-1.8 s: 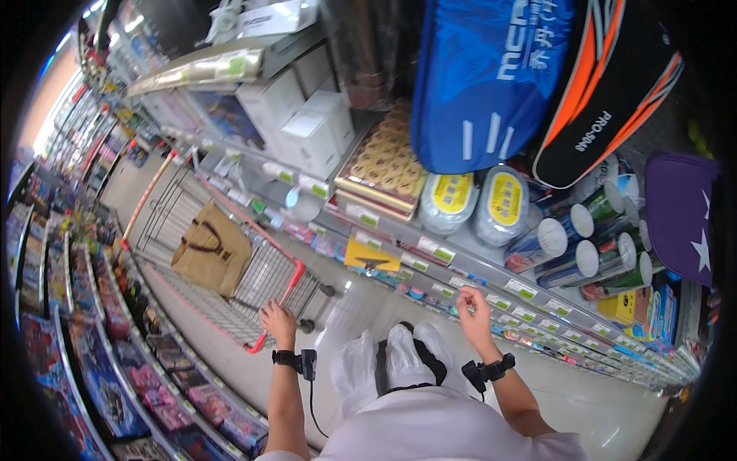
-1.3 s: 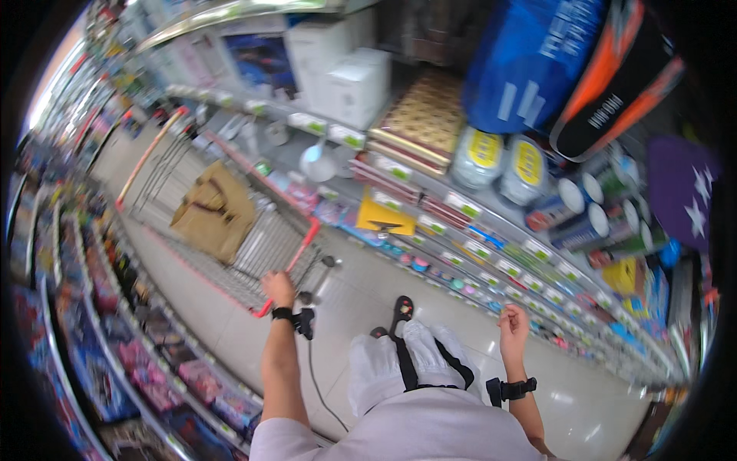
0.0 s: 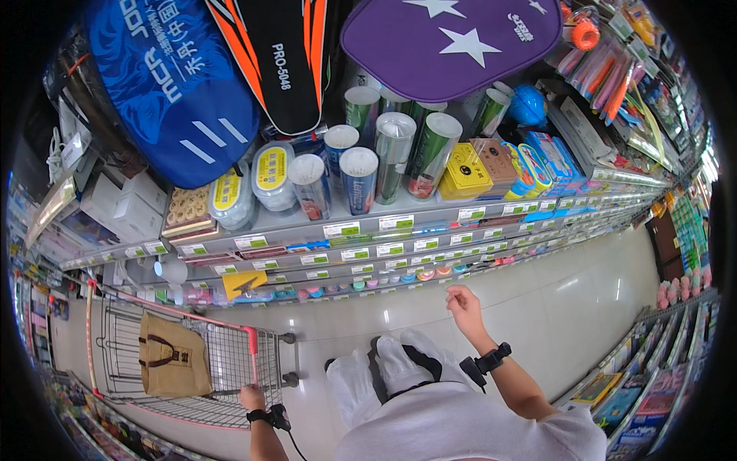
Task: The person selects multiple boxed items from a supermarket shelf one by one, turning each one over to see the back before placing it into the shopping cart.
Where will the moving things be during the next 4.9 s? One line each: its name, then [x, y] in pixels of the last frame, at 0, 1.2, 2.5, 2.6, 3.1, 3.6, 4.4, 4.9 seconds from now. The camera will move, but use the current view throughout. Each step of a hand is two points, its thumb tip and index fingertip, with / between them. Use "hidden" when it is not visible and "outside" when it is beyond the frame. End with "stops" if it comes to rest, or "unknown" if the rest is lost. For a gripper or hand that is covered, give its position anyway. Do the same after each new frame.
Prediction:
wire shopping cart with red trim: [179, 360] [274, 376] [280, 361] stops
yellow gomoku game box: [465, 168] [465, 168] [468, 181] [476, 188] [501, 212] [510, 240] [504, 255] [504, 256]
left hand: [255, 385]/[253, 389] [368, 370]/[365, 372] [453, 202]/[441, 200] [462, 211]/[450, 208] [498, 246]/[476, 230] [488, 272]/[474, 253] [476, 267]/[494, 263] [493, 270]/[525, 270]
right hand: [450, 298]/[447, 292] [510, 291]/[506, 287] [503, 224]/[493, 215] [502, 227]/[492, 217] [509, 234]/[494, 219] [518, 235]/[507, 216] [511, 228]/[493, 224] [494, 224]/[496, 228]

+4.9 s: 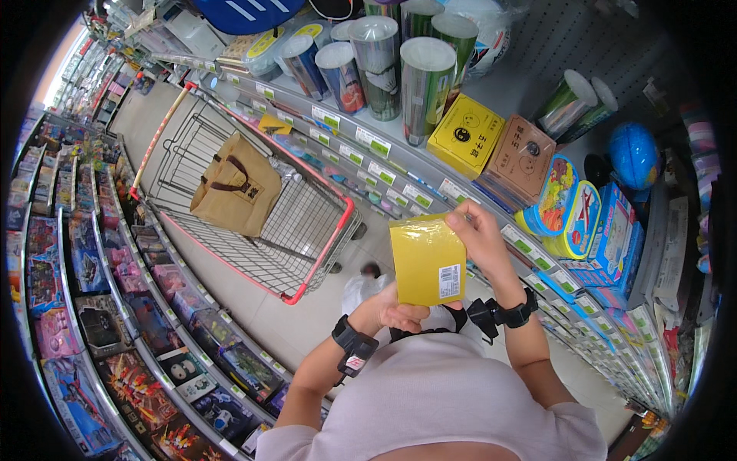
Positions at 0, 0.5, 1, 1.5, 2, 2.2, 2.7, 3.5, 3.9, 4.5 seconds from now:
yellow gomoku game box: [428, 259] [389, 249] [319, 204] [312, 203] [300, 195] [302, 227] [308, 236] [328, 272] [315, 266] [315, 266]
left hand: [422, 266]/[455, 305] [386, 257]/[424, 286] [272, 205]/[295, 224] [267, 205]/[284, 224] [254, 213]/[283, 219] [271, 233]/[287, 228] [301, 259]/[299, 252] [299, 267]/[299, 265] [307, 265]/[307, 261] [394, 207]/[398, 211]
right hand: [448, 215]/[454, 224] [395, 196]/[409, 214] [356, 199]/[367, 216] [347, 203]/[352, 212] [334, 195]/[331, 188] [327, 214]/[310, 196] [318, 232]/[321, 216] [336, 270]/[333, 264] [316, 256]/[317, 254] [443, 219]/[435, 211]

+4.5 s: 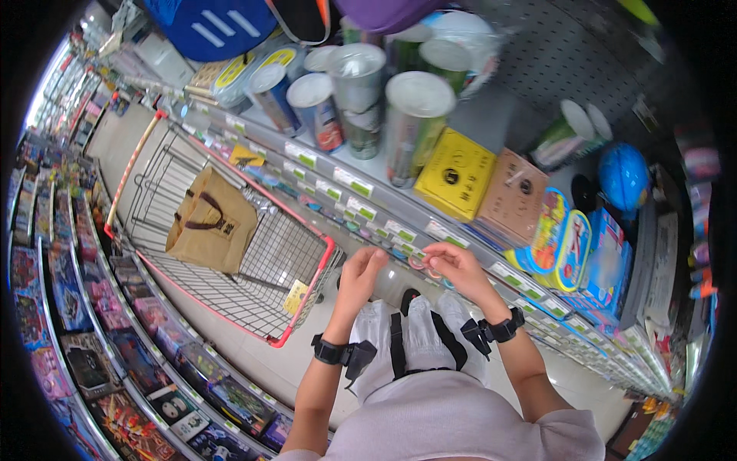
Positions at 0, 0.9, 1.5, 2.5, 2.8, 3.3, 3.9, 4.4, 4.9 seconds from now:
yellow gomoku game box: [456, 173] [444, 191] [424, 253] [447, 307] [457, 315] [466, 305] [468, 307] [467, 312] [462, 320]
left hand: [379, 252]/[383, 254] [414, 207]/[416, 207] [381, 266]/[387, 256] [403, 311]/[392, 273] [405, 314]/[404, 276] [405, 295]/[426, 280] [412, 302]/[428, 279] [430, 328]/[430, 288] [421, 337]/[424, 298]
right hand: [431, 261]/[422, 253] [481, 265]/[489, 217] [479, 280]/[482, 239] [481, 279]/[478, 246] [495, 289]/[495, 251] [490, 304]/[491, 279] [492, 287]/[483, 276] [495, 289]/[483, 282] [490, 298]/[479, 291]

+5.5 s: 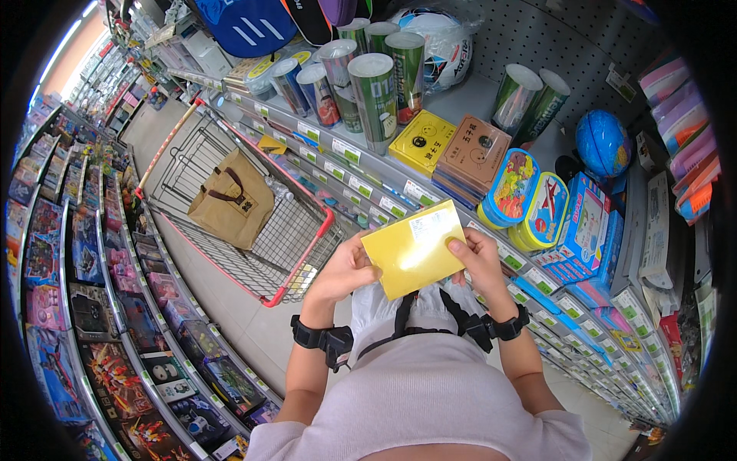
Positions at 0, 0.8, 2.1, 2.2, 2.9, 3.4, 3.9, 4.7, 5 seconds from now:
yellow gomoku game box: [415, 249] [413, 250] [322, 255] [307, 239] [307, 249] [305, 282] [298, 278] stops
left hand: [381, 272]/[389, 237] [377, 269]/[388, 237] [302, 245]/[307, 240] [290, 248]/[300, 244] [276, 261]/[278, 257] [294, 281]/[296, 280] [283, 257]/[287, 255] [417, 188]/[391, 157] [431, 184]/[400, 149]
right hand: [452, 241]/[446, 243] [455, 248]/[447, 239] [323, 235]/[325, 220] [312, 223]/[319, 212] [314, 251]/[318, 238] [326, 285]/[325, 277] [297, 245]/[296, 245] [467, 207]/[463, 188] [456, 213]/[450, 190]

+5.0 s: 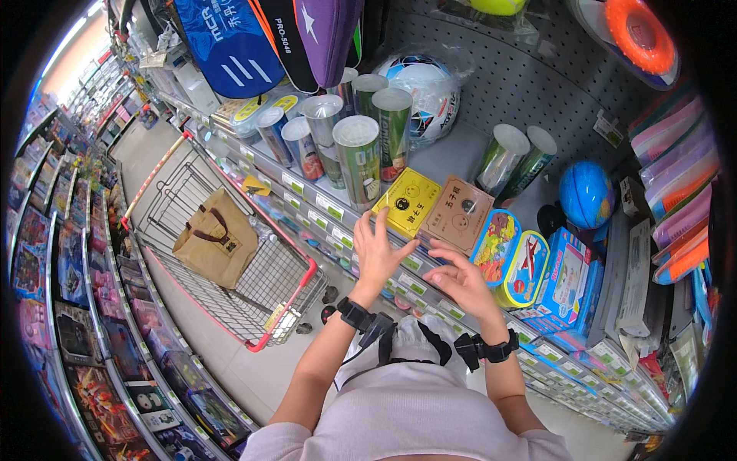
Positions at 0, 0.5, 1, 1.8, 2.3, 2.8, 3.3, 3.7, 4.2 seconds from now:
yellow gomoku game box: [407, 202] [402, 208] [366, 254] [390, 284] [385, 293] [386, 292] [384, 287] [383, 297] [362, 295]
left hand: [413, 242]/[383, 208] [405, 248]/[386, 216] [343, 284]/[332, 254] [362, 300]/[365, 302] [352, 287]/[346, 321] [352, 284]/[348, 316] [346, 284]/[354, 305] [341, 291]/[351, 268] [326, 300]/[321, 276]
right hand: [437, 277]/[431, 254] [430, 272]/[425, 246] [416, 282]/[415, 242] [418, 276]/[414, 264] [412, 285]/[410, 274] [413, 289]/[415, 274] [414, 294]/[415, 275] [419, 310]/[411, 288] [412, 299]/[404, 269]

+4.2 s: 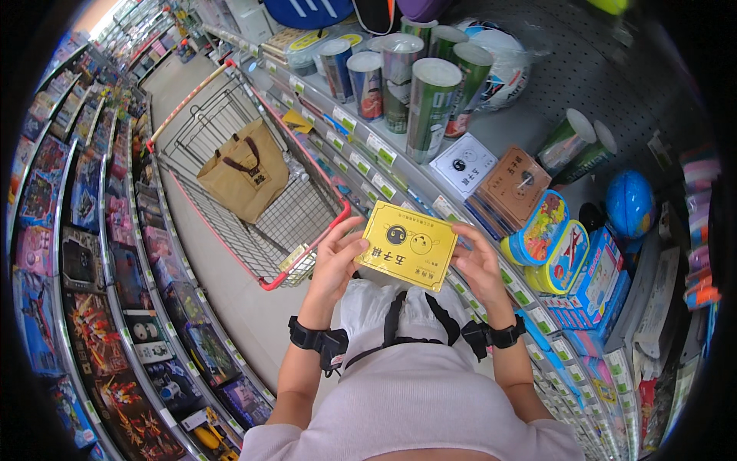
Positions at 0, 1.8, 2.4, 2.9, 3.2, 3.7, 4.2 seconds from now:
yellow gomoku game box: [407, 245] [274, 202] [298, 240] [308, 276] [295, 263] stops
left hand: [365, 245]/[363, 219] [250, 206]/[264, 205] [287, 251]/[289, 251] [304, 268]/[306, 268] [302, 263]/[305, 262] [334, 246]/[336, 242] [431, 217]/[433, 210]
right hand: [456, 260]/[454, 227] [300, 201]/[303, 200] [322, 242]/[324, 235] [327, 276]/[327, 272] [312, 269]/[314, 268] [334, 233]/[330, 228] [451, 240]/[448, 223]

